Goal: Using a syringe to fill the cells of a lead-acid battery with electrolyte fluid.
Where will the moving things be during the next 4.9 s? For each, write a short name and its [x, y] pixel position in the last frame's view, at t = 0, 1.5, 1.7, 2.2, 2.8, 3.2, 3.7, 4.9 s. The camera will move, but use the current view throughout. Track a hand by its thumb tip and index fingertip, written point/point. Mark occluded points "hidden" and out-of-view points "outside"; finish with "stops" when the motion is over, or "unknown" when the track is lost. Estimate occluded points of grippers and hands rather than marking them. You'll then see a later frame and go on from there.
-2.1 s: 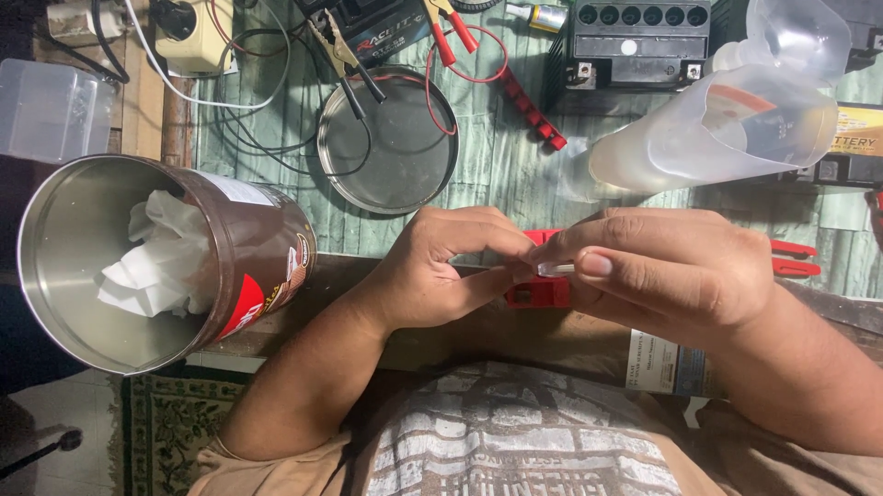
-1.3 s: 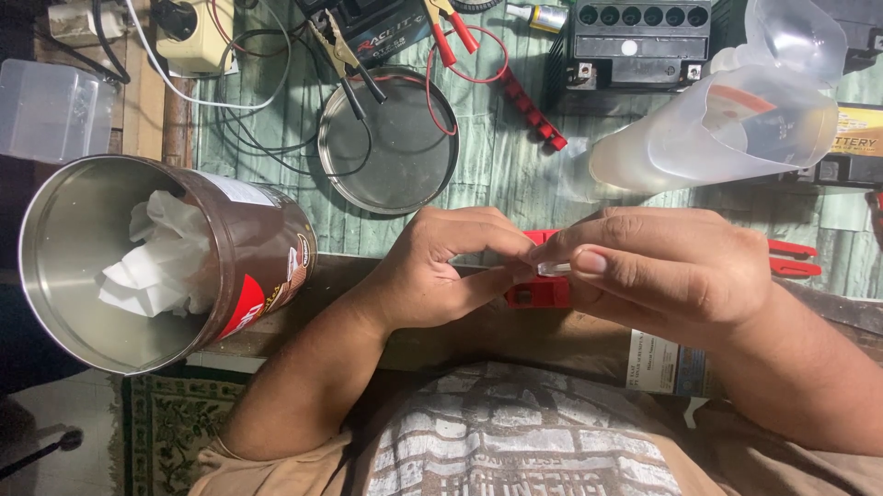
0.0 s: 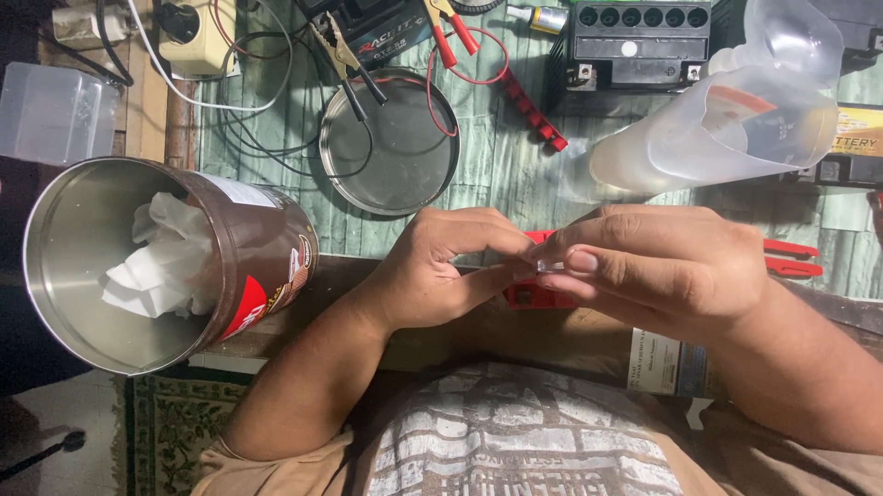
right hand: [548, 285]/[580, 253] [543, 284]/[569, 250] [542, 283]/[569, 250] [543, 280]/[569, 251] [541, 279]/[563, 252] [540, 277]/[560, 251] [541, 276]/[560, 254] [540, 276]/[546, 257]

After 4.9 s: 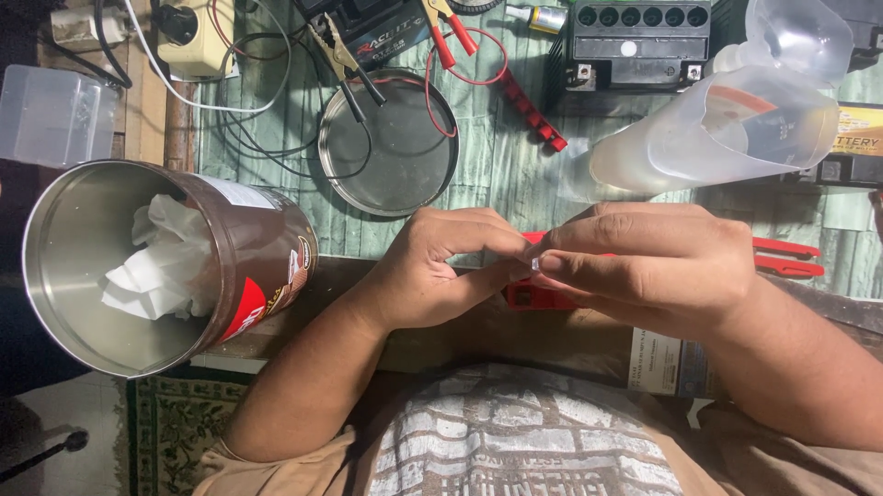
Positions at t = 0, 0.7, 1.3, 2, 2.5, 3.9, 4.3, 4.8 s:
thin clear syringe with white plunger: [535, 263] [563, 256] [714, 166] outside [839, 58] [829, 50] [822, 56] [828, 57]
left hand: [528, 270]/[535, 263] [507, 234]/[534, 237] [541, 245]/[557, 233] [876, 88]/outside [833, 70]/[811, 59] [786, 80]/[811, 60] [775, 85]/[801, 68] [778, 83]/[809, 67]
right hand: [538, 278]/[544, 258] [568, 265]/[603, 236] unknown

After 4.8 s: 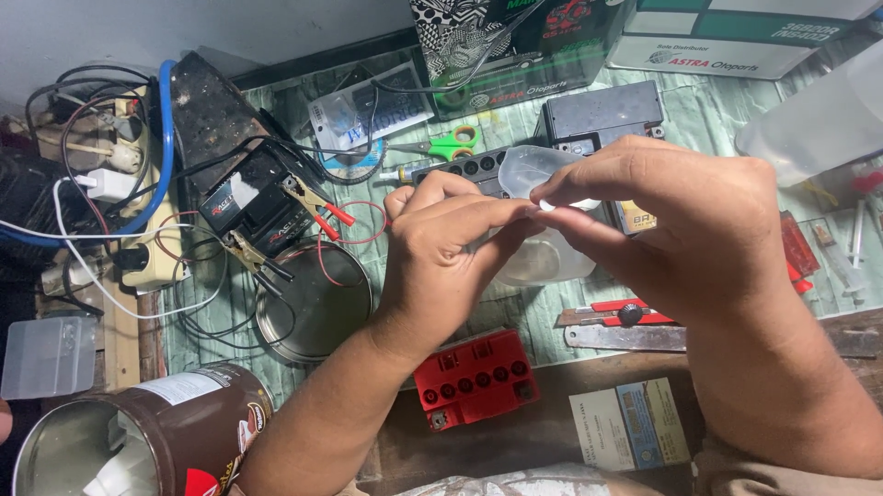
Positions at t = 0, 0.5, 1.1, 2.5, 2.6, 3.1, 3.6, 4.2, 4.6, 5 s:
right hand: [524, 209]/[548, 199] [531, 211]/[553, 205] [531, 219]/[554, 210] [536, 208]/[559, 206] [533, 207]/[561, 208] [532, 206]/[559, 204] [556, 233]/[578, 179] [535, 217]/[577, 172] stops

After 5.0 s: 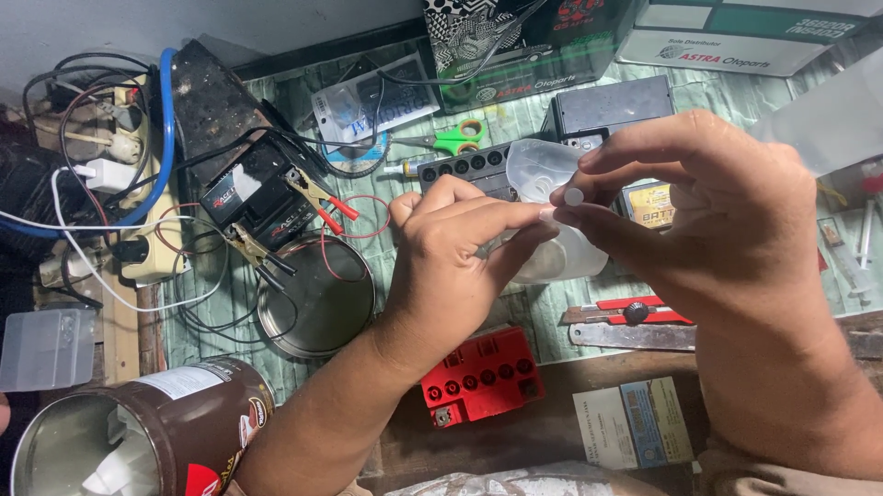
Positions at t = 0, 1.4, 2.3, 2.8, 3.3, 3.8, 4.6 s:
right hand: [550, 210]/[593, 166] [558, 196]/[610, 160] [555, 198]/[615, 155] [560, 201]/[620, 154] [559, 203]/[625, 154] [559, 196]/[625, 153] [565, 197]/[632, 154]

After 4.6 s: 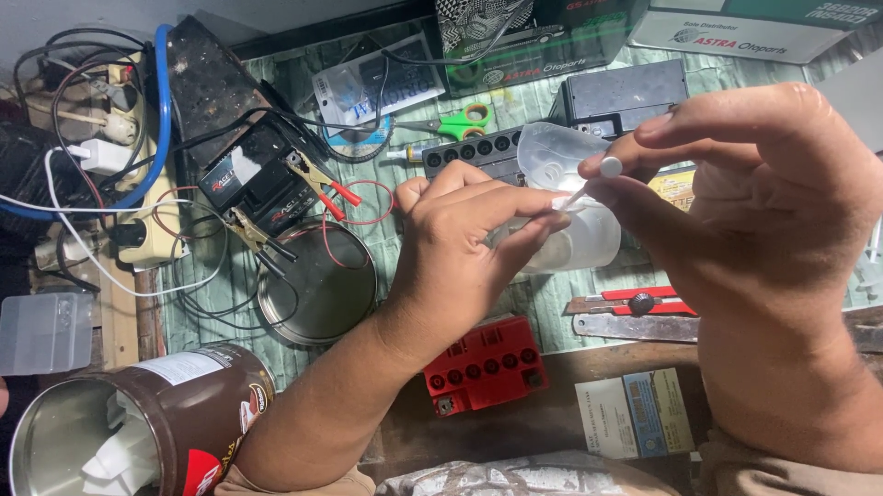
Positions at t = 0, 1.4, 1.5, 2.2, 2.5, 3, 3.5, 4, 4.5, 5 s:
thin clear syringe with white plunger: [568, 201] [568, 204] [569, 203] [570, 202] [572, 203] [571, 203] [563, 193] [603, 249] [506, 424] [448, 413]
left hand: [563, 223]/[562, 212] [563, 223]/[562, 213] [562, 223]/[564, 213] [564, 224]/[562, 214] [565, 224]/[563, 211] [563, 224]/[565, 210] [552, 215]/[558, 201] [576, 268]/[581, 228] [473, 469]/[470, 441] [436, 429]/[437, 410]
right hand: [577, 183]/[651, 138] [585, 182]/[677, 138] [586, 184]/[676, 139] [595, 175]/[689, 139] [602, 167]/[689, 141] [599, 162]/[690, 142] [560, 227]/[619, 120] [575, 250]/[758, 238] [495, 409]/[586, 378] [467, 422]/[465, 432]

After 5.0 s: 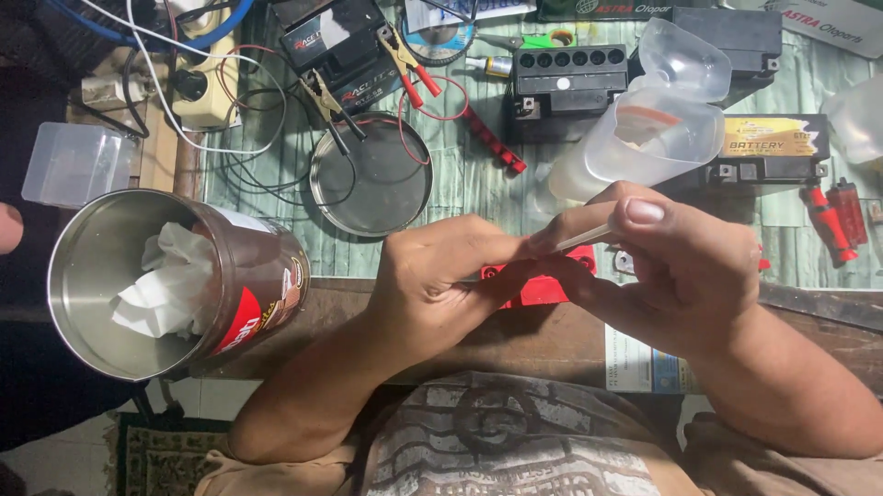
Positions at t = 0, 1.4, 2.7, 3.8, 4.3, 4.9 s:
thin clear syringe with white plunger: [559, 247] [534, 252] [531, 250] [528, 252] stops
right hand: [560, 274]/[636, 206] [541, 277]/[572, 216] [534, 283]/[569, 219] [539, 272]/[565, 226] [535, 275]/[559, 227] [542, 274]/[551, 226]

